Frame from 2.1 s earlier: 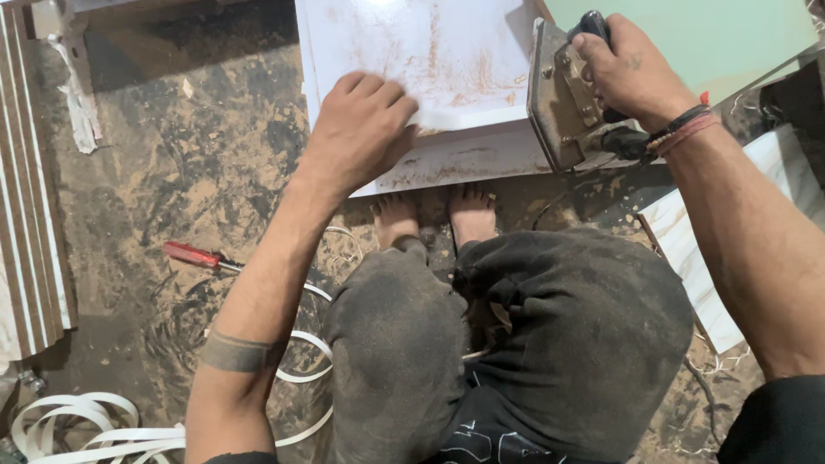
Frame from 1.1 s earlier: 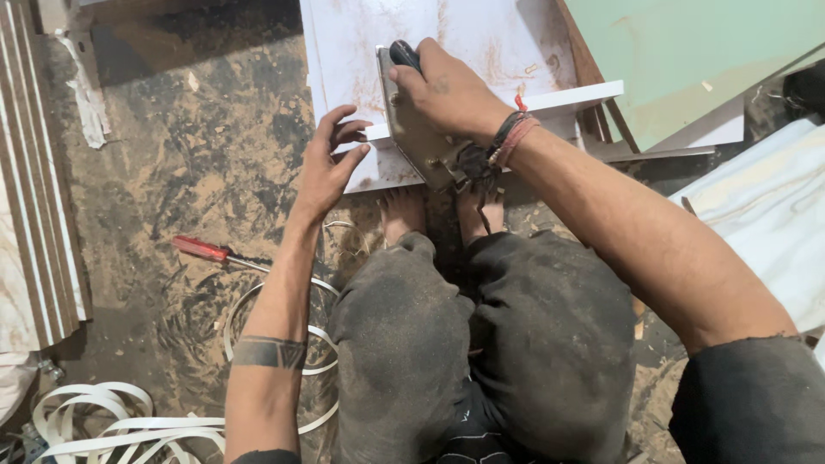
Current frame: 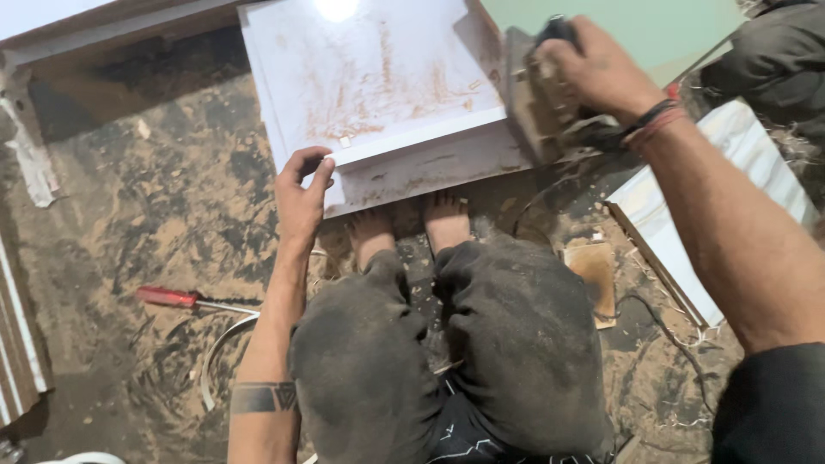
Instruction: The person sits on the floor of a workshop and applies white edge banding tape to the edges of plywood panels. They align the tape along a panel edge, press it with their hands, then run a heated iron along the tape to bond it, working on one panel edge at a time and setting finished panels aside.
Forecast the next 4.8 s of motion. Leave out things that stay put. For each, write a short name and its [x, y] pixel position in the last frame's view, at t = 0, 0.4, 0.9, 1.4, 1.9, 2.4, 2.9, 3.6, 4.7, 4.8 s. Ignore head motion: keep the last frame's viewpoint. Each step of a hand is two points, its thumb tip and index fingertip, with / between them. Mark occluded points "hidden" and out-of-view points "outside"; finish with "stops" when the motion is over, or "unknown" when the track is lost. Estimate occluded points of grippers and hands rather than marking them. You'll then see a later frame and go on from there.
metal clothes iron with black handle: [548, 97] [537, 99] [348, 159] [540, 108] [609, 286] [618, 271] [605, 261] stops
narrow pink laminated panel: [445, 150] [441, 152] [461, 139] [442, 154] [427, 151] [429, 152] [434, 157] [457, 157] [447, 158] [431, 163]
left hand: [332, 156]/[330, 147] [333, 153]/[329, 144] [272, 148]/[297, 131] [325, 162]/[322, 153] [301, 158]/[301, 152] [299, 154]/[303, 152] [306, 150]/[336, 146] [444, 158]/[431, 94] [374, 166]/[355, 134] [371, 164]/[355, 136]
right hand: [545, 45]/[557, 44] [537, 46]/[547, 50] [315, 115]/[342, 105] [532, 60]/[539, 58] [602, 247]/[606, 251] [602, 213]/[609, 219] [491, 72]/[496, 36] [444, 76]/[448, 58] [483, 96]/[484, 74] [417, 134]/[412, 91]

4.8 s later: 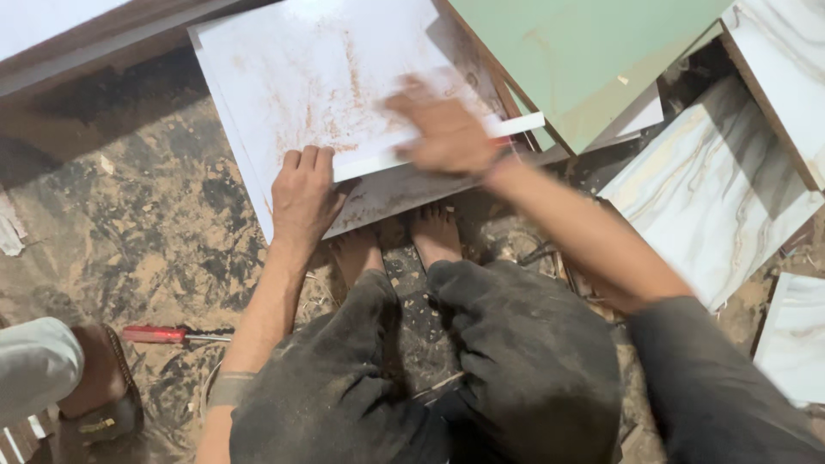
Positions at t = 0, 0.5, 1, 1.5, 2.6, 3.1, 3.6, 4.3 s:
narrow pink laminated panel: [412, 174] [428, 168] [413, 186] [394, 209] [715, 225] stops
white edge banding tape: [216, 393] [216, 393] [216, 393] [216, 393] [216, 393] [216, 393] [244, 370] [224, 220]
left hand: [348, 185]/[328, 158] [348, 191]/[321, 159] [334, 227]/[329, 225] [298, 242]/[297, 232] [351, 248]/[349, 240] [220, 322]/[210, 319] [235, 332]/[195, 362] [318, 242]/[291, 223]
right hand: [394, 150]/[384, 104] [466, 168]/[463, 91] [490, 198]/[516, 148] [492, 203]/[488, 184] [714, 239]/[712, 254] [514, 141]/[553, 73] [528, 142]/[536, 96] [512, 190]/[510, 147]

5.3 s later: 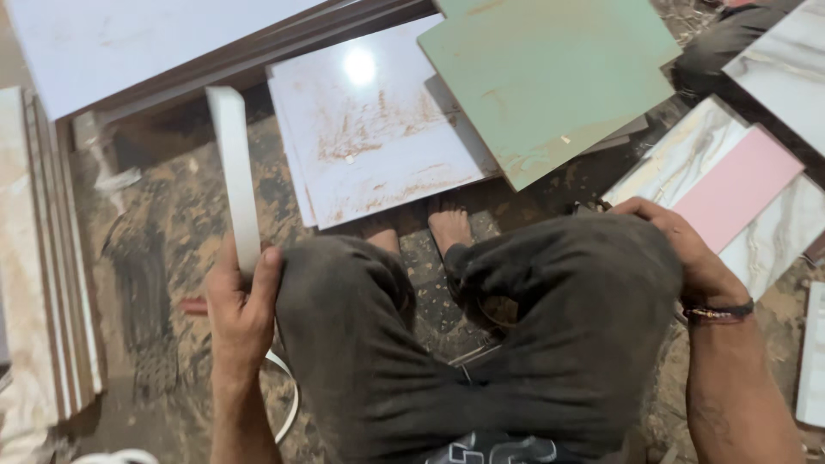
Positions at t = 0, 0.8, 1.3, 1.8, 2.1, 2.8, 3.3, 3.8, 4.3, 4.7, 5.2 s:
white edge banding tape: [237, 180] [252, 315] [154, 294] [186, 251] [200, 233] [343, 230] [375, 240] [357, 213] [391, 159] [337, 221] [265, 241]
green laminated panel: [548, 75] [548, 75] [548, 75] [548, 75] [548, 75] [548, 75] [548, 75] [548, 75] [548, 75] [548, 75] [547, 52]
small coil of brown edge banding: hidden hidden [516, 282] [536, 332] [598, 408] [634, 389] [665, 372] [706, 279] stops
left hand: [276, 254]/[274, 248] [275, 383]/[277, 382] [185, 344]/[175, 350] [151, 338]/[144, 345] [200, 304]/[186, 309] [328, 257]/[321, 231] [355, 268]/[350, 241] [327, 235]/[327, 210] [366, 177]/[368, 164] [329, 235]/[327, 213] [261, 271]/[251, 255]
right hand: [631, 226]/[610, 223] [675, 292]/[662, 296] [480, 282]/[468, 263] [551, 354]/[540, 331] [612, 417]/[616, 416] [544, 402]/[557, 404] [705, 340]/[696, 359] [536, 394]/[539, 408] [533, 335]/[537, 344] [548, 230]/[552, 232] [484, 135]/[484, 100]

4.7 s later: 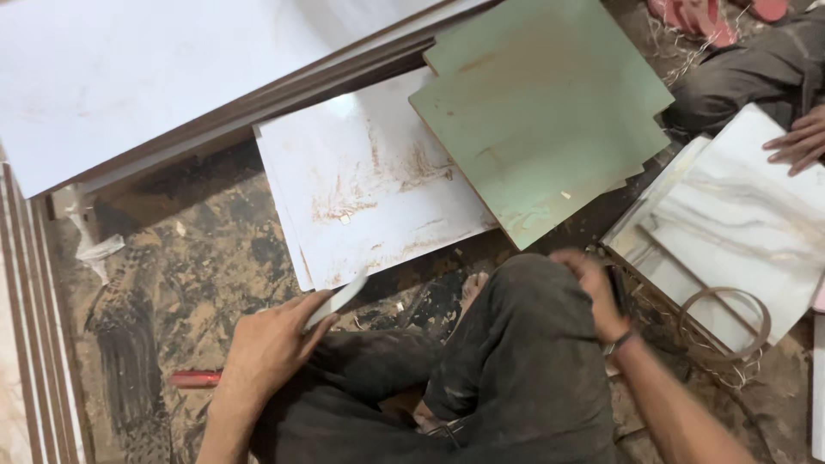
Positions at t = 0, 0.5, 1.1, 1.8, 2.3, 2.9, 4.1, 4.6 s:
white edge banding tape: [338, 300] [261, 319] [315, 326] [343, 188] [348, 176] [393, 183] [460, 156] [403, 175]
green laminated panel: [541, 110] [539, 102] [387, 150] [398, 203] [384, 202] [397, 219] [436, 202] [400, 217]
left hand: [330, 316]/[326, 290] [259, 352]/[247, 335] [315, 347]/[305, 331] [320, 229]/[315, 196] [301, 220]/[281, 190] [282, 251]/[260, 236] [432, 184]/[430, 168] [270, 241]/[260, 219]
right hand: [551, 276]/[555, 276] [481, 183]/[479, 151] [474, 170]/[440, 148] [441, 182]/[413, 129] [431, 146]/[419, 130] [536, 135]/[526, 121] [537, 140]/[531, 117] [537, 132]/[530, 111]

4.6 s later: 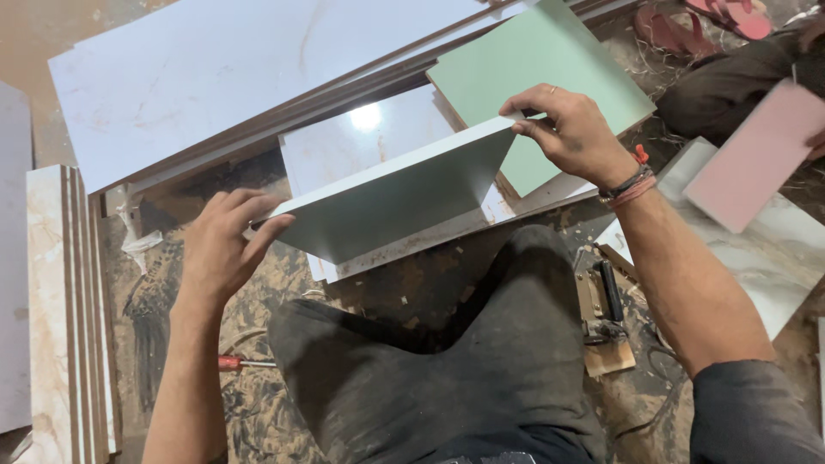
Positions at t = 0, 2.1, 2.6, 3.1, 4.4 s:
white edge banding tape: [400, 162] [387, 165] [390, 160] [392, 162] [342, 189]
right hand: [514, 126]/[507, 109] [525, 123]/[517, 107] [529, 120]/[521, 106] [524, 121]/[516, 106] [593, 246]/[597, 256]

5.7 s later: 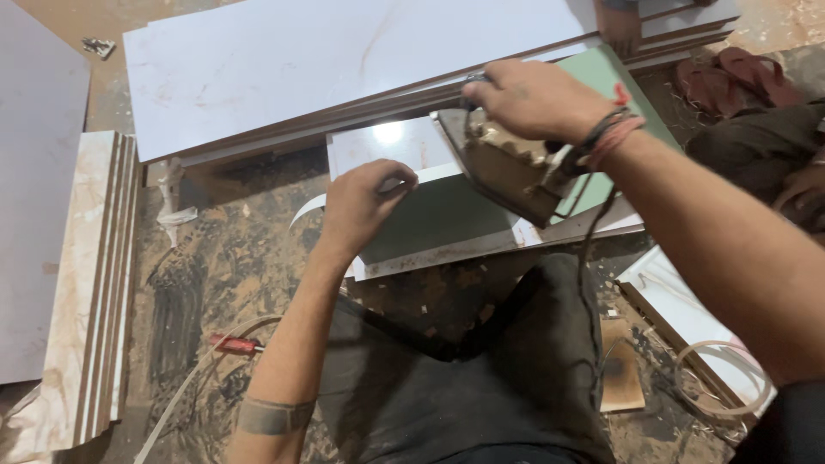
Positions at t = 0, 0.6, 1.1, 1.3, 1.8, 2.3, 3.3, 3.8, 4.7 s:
metal clothes iron with black handle: [509, 161] [608, 142] [461, 171] [442, 177] [606, 139] [463, 173] [355, 201] stops
white edge banding tape: [432, 173] [451, 165] [399, 178] [369, 187] [439, 165] [386, 184] [317, 205] [317, 205] [335, 204]
green laminated panel: [445, 213] [455, 209] [417, 224] [406, 226] [438, 209] [418, 223] [446, 221] stops
left hand: [413, 186]/[412, 180] [414, 182]/[408, 180] [396, 189]/[392, 182] [338, 202]/[335, 196] [329, 200]/[324, 192] [339, 206]/[329, 199] [416, 371]/[415, 356] [366, 319]/[375, 312] [333, 221]/[331, 200]
right hand: [472, 89]/[497, 91] [593, 56]/[616, 60] [423, 94]/[454, 98] [401, 103]/[433, 105] [588, 52]/[615, 57] [432, 96]/[465, 99] [319, 123]/[360, 125] [316, 122]/[358, 125] [323, 127]/[363, 121]

